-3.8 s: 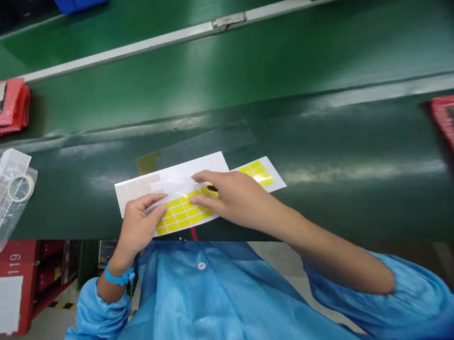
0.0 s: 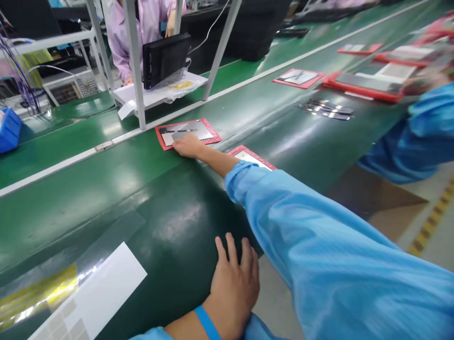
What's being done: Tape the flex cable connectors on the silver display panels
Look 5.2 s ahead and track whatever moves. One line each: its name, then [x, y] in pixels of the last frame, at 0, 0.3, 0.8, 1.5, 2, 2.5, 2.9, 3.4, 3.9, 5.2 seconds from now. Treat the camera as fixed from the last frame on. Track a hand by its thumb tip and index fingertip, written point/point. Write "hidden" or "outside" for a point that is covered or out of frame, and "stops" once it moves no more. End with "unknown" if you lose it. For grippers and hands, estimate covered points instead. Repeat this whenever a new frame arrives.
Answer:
black tweezers: [181, 132] [187, 145] [199, 173] [224, 227] [213, 218] [174, 312] [146, 299] [103, 268] [97, 243] [93, 245]
silver display panel on pink bubble wrap: [187, 133] [179, 128] [178, 191] [197, 228] [188, 230] [196, 234] stops
long clear strip filled with yellow tape: [34, 296] [34, 296] [34, 296] [34, 296] [34, 296] [34, 296] [34, 296] outside outside outside
left hand: [257, 270]/[258, 249] [256, 263]/[260, 241] [223, 277]/[220, 274] [184, 263]/[178, 242] [179, 278]/[176, 255] [178, 317]/[186, 327] [125, 312]/[132, 304] [36, 323]/[33, 306] [92, 282]/[88, 269] [91, 281]/[86, 268]
right hand: [174, 156]/[174, 148] [172, 150]/[172, 140] [194, 220]/[193, 213] [214, 230]/[218, 225] [199, 220]/[205, 219] [168, 280]/[163, 293] [129, 314]/[139, 308] [92, 282]/[96, 280] [90, 251]/[92, 249] [75, 257]/[93, 249]

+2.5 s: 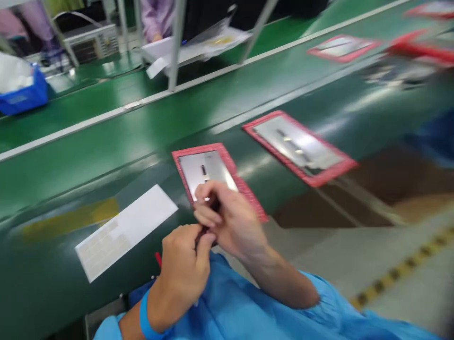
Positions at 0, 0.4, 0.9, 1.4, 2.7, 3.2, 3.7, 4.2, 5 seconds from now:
black tweezers: [210, 210] [182, 206] [135, 195] [121, 187] [120, 184] [281, 172] [251, 158] [242, 175] [240, 175]
long clear strip filled with yellow tape: [70, 220] [70, 220] [34, 254] [45, 247] stops
small yellow tape piece: hidden hidden hidden hidden [118, 206] [246, 179] [221, 167] [219, 198] [219, 199]
left hand: [202, 232]/[207, 241] [152, 230]/[157, 228] [72, 241]/[66, 232] [116, 219]/[112, 209] [116, 218]/[110, 208] [206, 234]/[193, 213] [213, 213]/[202, 193] [215, 218]/[210, 200] [217, 219]/[215, 200]
right hand: [209, 183]/[197, 203] [167, 215]/[172, 218] [124, 206]/[128, 205] [114, 194]/[116, 192] [105, 192]/[119, 188] [264, 162]/[272, 173] [242, 153]/[249, 160] [226, 173]/[239, 179] [221, 177]/[239, 181]

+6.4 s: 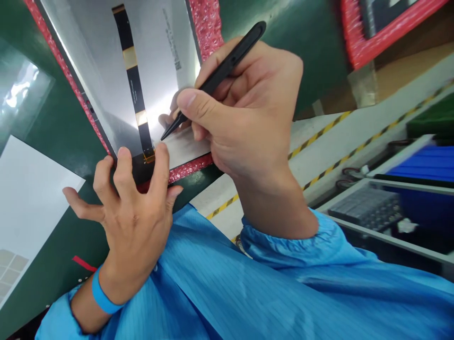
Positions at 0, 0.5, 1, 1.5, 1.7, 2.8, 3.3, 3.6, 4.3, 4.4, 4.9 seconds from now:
black tweezers: [213, 81] [220, 82] outside outside outside [162, 46] [172, 99] [168, 100] [167, 101] [165, 101] [169, 99]
small grey tape piece: outside outside outside outside outside [134, 147] [147, 161] [147, 162] [148, 162] [147, 162] [154, 161]
left hand: [167, 186]/[164, 150] [145, 196]/[135, 166] [25, 271]/outside [40, 264]/[2, 255] [41, 263]/[2, 255] [36, 271]/outside [136, 187]/[134, 163] [140, 186]/[133, 164] [140, 186]/[133, 164] [140, 187]/[136, 165] [143, 188]/[147, 162]
right hand: [171, 75]/[203, 96] [181, 82]/[210, 92] outside outside outside [99, 55]/[162, 53] [133, 97]/[175, 97] [129, 103]/[171, 103] [128, 107]/[169, 106] [125, 111]/[172, 106] [131, 102]/[172, 104]

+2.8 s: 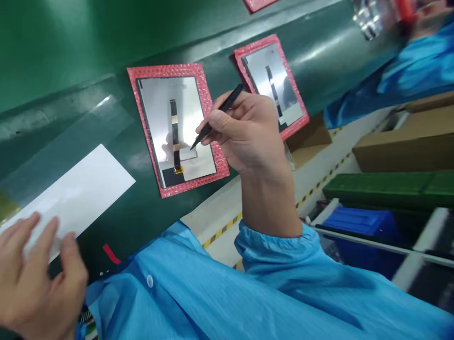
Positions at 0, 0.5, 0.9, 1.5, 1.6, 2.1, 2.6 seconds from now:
black tweezers: [217, 116] [208, 136] [205, 136] [205, 136] [205, 136] [206, 135] [209, 135]
small grey tape piece: [187, 154] [184, 167] stops
left hand: [78, 245]/[58, 216] [171, 186]/[174, 169] [172, 187]/[172, 169] [171, 188]/[171, 170] [171, 188]/[173, 170] [173, 188]/[180, 170] [171, 189]/[179, 169]
right hand: [200, 114]/[210, 118] [194, 131]/[205, 136] [187, 133]/[203, 138] [186, 135]/[203, 139] [186, 136]/[205, 139] [188, 133]/[204, 139] [189, 133]/[208, 139]

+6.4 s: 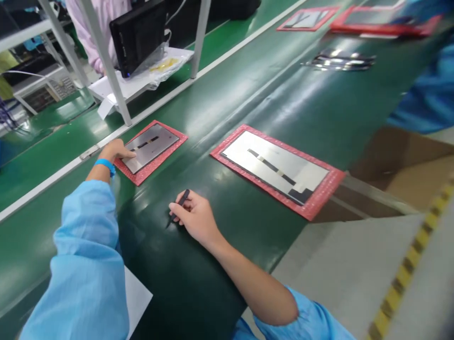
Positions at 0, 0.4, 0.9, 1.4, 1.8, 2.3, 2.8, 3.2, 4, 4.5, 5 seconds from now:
black tweezers: [178, 208] [177, 202] [235, 195] [238, 239] [230, 249] [101, 313] [86, 317] [87, 314] [88, 312] [89, 310] [90, 308]
silver display panel on pink bubble wrap: [149, 150] [142, 147] [144, 167] [186, 249] [190, 252] [189, 257] stops
left hand: [132, 151]/[127, 149] [134, 147]/[130, 151] [125, 183]/[128, 178] [180, 286]/[182, 294] [180, 298]/[180, 316] outside/[139, 334] outside outside/[93, 331] outside/[95, 328] stops
right hand: [167, 204]/[175, 205] [168, 197]/[176, 199] [235, 186]/[233, 192] [231, 231]/[239, 229] [222, 238]/[232, 237] [83, 318]/[101, 305] [70, 329]/[90, 310] [73, 326]/[92, 310] [75, 322]/[91, 311] [76, 319]/[90, 311] [83, 311]/[90, 313]

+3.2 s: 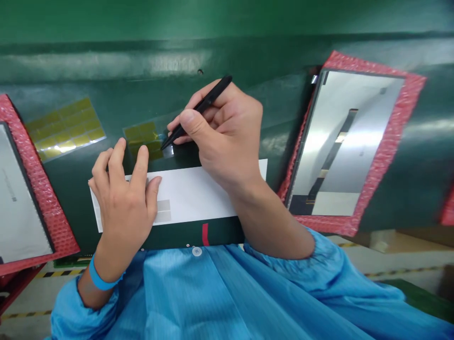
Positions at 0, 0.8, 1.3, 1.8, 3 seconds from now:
right hand: [175, 109]/[186, 117] [167, 110]/[189, 117] [161, 110]/[186, 116] [170, 110]/[190, 117] [169, 112]/[189, 119]

